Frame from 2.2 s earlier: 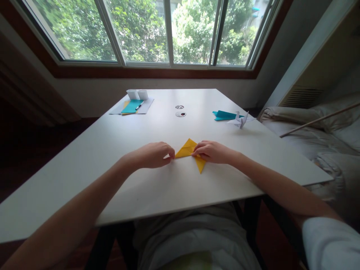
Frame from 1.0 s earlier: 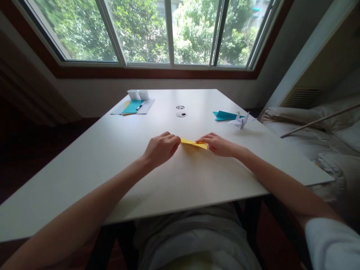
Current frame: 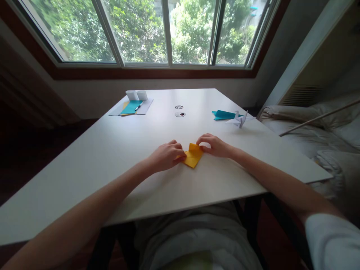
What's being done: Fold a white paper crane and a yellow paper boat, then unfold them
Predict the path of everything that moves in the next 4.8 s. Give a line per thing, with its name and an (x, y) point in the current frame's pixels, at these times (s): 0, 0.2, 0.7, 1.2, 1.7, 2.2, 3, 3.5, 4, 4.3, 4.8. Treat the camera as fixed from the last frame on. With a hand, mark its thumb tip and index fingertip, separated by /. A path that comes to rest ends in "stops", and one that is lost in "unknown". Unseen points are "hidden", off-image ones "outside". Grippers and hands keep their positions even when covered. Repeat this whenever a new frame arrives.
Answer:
yellow origami paper: (193, 156) (192, 158) (194, 158) (194, 159) (195, 157) (187, 148) (190, 154) (192, 154) (190, 150) stops
left hand: (184, 158)/(186, 160) (184, 157)/(187, 156) (185, 159)/(194, 159) (182, 160)/(196, 162) (180, 161)/(196, 166) (182, 157)/(187, 150) (181, 157)/(186, 153) (183, 160)/(189, 158) (184, 158)/(190, 157) (184, 160)/(188, 157) (184, 159)/(185, 157)
right hand: (202, 147)/(197, 148) (204, 151)/(198, 154) (199, 147)/(195, 147) (196, 149)/(195, 145) (204, 149)/(204, 145) (201, 146)/(198, 143) (200, 155)/(194, 150) (197, 155)/(191, 149) (195, 156)/(191, 152) (199, 159)/(195, 152) (198, 152)/(197, 153)

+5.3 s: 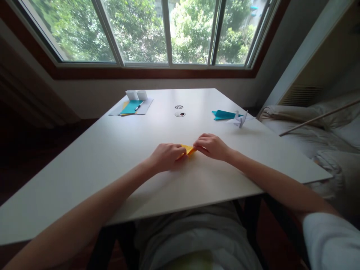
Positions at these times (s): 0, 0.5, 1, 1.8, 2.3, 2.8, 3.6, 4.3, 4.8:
yellow origami paper: (188, 150) (189, 152) (184, 136) (189, 144) (186, 147) (190, 146) (188, 134) (188, 153) (186, 153)
left hand: (185, 156)/(183, 157) (183, 153)/(179, 158) (178, 138)/(179, 143) (185, 146)/(185, 146) (184, 144)/(185, 139) (185, 144)/(186, 136) (176, 129)/(183, 132) (182, 150)/(185, 151) (182, 150)/(184, 147)
right hand: (196, 147)/(195, 150) (196, 147)/(193, 147) (193, 144)/(188, 142) (191, 144)/(192, 137) (191, 146)/(190, 139) (194, 142)/(192, 138) (202, 130)/(194, 132) (194, 149)/(190, 150) (191, 151)/(189, 148)

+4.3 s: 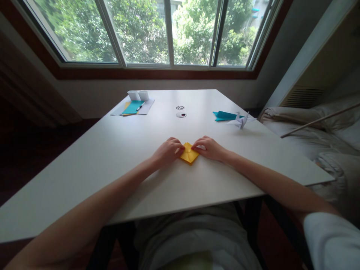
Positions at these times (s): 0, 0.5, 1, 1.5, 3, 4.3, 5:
left hand: (183, 150)/(187, 151) (183, 150)/(186, 147) (188, 163)/(186, 146) (181, 155)/(180, 155) (183, 160)/(187, 160) (183, 156)/(184, 156) (182, 151)/(186, 148)
right hand: (195, 149)/(191, 150) (192, 151)/(190, 148) (191, 163)/(190, 148) (195, 153)/(192, 148) (199, 151)/(195, 148) (199, 154)/(195, 154) (200, 149)/(197, 149)

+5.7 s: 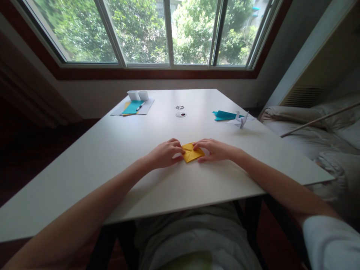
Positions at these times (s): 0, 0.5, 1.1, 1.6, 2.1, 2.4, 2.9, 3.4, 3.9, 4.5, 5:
left hand: (182, 157)/(186, 155) (182, 156)/(186, 153) (183, 157)/(188, 155) (184, 162)/(188, 154) (187, 165)/(190, 153) (183, 155)/(185, 157) (177, 151)/(181, 153) (182, 149)/(182, 151) (182, 150)/(186, 149) (184, 154)/(194, 153) (183, 154)/(193, 153)
right hand: (199, 162)/(194, 152) (201, 159)/(194, 153) (205, 160)/(192, 153) (202, 162)/(193, 154) (196, 158)/(192, 157) (201, 155)/(199, 155) (200, 152)/(198, 155) (199, 149)/(195, 150) (198, 147)/(191, 142) (194, 148)/(193, 148) (193, 148)/(192, 144)

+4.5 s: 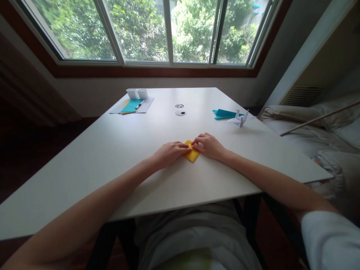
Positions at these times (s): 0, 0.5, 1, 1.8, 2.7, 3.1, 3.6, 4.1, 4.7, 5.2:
yellow origami paper: (191, 151) (191, 151) (192, 151) (192, 151) (191, 152) (191, 152) (190, 151) (188, 151) (189, 149) (185, 140)
left hand: (184, 152)/(194, 151) (183, 152)/(193, 151) (182, 152)/(193, 150) (183, 153)/(194, 151) (180, 152)/(193, 150) (181, 152)/(195, 150) (170, 151)/(180, 152) (173, 149)/(178, 147) (179, 147)/(184, 147) (177, 139)/(178, 141)

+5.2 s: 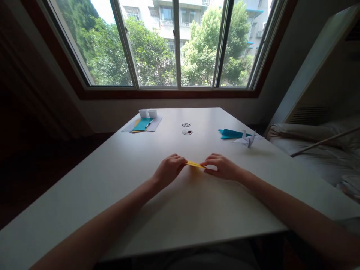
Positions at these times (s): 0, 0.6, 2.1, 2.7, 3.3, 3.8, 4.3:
yellow origami paper: (195, 165) (196, 169) (196, 170) (195, 173) (195, 171) stops
left hand: (187, 164)/(188, 165) (187, 170)/(186, 172) (189, 170)/(186, 172) (184, 171)/(185, 172) (183, 170)/(186, 170) (189, 173)/(187, 171) (189, 172)/(186, 171)
right hand: (206, 171)/(200, 167) (206, 168)/(206, 170) (206, 171)/(195, 176) (205, 171)/(195, 174) (206, 172)/(196, 177) (206, 172)/(196, 177) (205, 177)/(196, 181)

